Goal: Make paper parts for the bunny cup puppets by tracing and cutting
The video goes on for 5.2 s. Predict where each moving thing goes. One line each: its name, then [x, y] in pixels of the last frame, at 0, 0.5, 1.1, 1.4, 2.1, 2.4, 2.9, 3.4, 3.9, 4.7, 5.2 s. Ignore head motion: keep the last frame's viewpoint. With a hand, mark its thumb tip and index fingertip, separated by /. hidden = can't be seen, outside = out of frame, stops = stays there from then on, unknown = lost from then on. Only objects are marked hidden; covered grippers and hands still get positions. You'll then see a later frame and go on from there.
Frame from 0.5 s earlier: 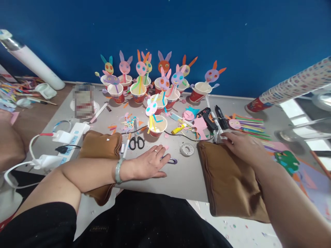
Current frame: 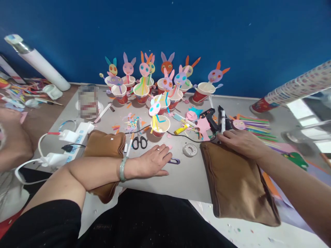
black and clear pen: hidden [265, 139] [192, 144] [194, 143] [189, 153] stops
left hand: [167, 173]/[169, 155] [170, 168]/[172, 150] [172, 168]/[173, 148] [173, 168]/[173, 148] [172, 168]/[171, 149] [172, 167]/[171, 147] [172, 168]/[171, 147] stops
right hand: [223, 138]/[220, 142] [254, 135]/[271, 137] [186, 137]/[184, 141] [189, 137]/[186, 136] [177, 148]/[177, 145] [178, 147]/[178, 147] stops

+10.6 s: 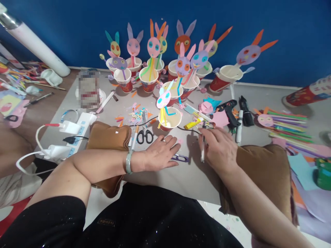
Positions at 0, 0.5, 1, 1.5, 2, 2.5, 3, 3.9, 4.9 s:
black and clear pen: [203, 143] [220, 138] [211, 135] stops
right hand: [201, 135]/[196, 130] [228, 129]/[228, 125] [188, 136]/[187, 137] [198, 120]/[197, 119] [181, 113]/[181, 114] [184, 118]/[184, 121] [190, 127]/[189, 129] [181, 118]/[180, 120] [174, 118]/[176, 122]

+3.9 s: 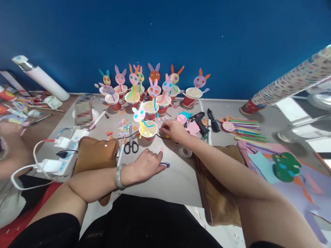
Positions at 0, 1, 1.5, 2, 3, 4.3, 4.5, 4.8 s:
small pink paper cutout: [162, 148] [162, 148] [162, 148] [162, 148] [167, 148] [175, 156] [164, 154] [160, 149]
right hand: [161, 129]/[161, 130] [156, 129]/[158, 132] [163, 145]/[164, 146] [163, 147]/[163, 150] [171, 152]/[166, 153] [174, 156]/[180, 157] [161, 152]/[167, 157] [159, 148]/[163, 154]

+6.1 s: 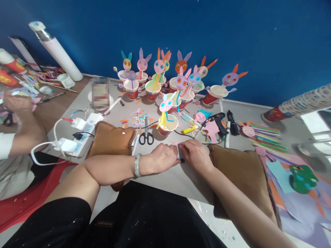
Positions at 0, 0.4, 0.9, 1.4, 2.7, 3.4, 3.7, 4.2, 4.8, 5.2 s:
left hand: [180, 161]/[174, 150] [180, 162]/[175, 146] [180, 162]/[175, 145] [180, 163]/[175, 145] [181, 161]/[174, 151] [178, 150]/[174, 148] [179, 148]/[174, 147] [177, 157]/[173, 153] [179, 162]/[173, 143] [180, 162]/[174, 143]
right hand: [181, 145]/[178, 147] [181, 143]/[180, 145] [182, 149]/[179, 147] [183, 145]/[181, 147] [176, 140]/[178, 142] [179, 144]/[181, 145] [180, 151]/[180, 148] [174, 141]/[178, 144] [176, 142]/[177, 144] [178, 141]/[179, 144]

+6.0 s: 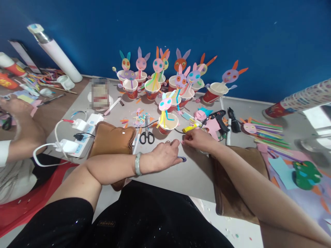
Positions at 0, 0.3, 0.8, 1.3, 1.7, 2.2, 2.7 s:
left hand: [183, 161]/[175, 148] [183, 161]/[176, 148] [183, 164]/[180, 146] [182, 165]/[178, 146] [183, 167]/[179, 146] stops
right hand: [184, 141]/[185, 143] [183, 140]/[185, 142] [184, 143]/[182, 144] [193, 146]/[183, 144] [192, 147]/[182, 145] [191, 146]/[182, 144] [195, 146]/[183, 142]

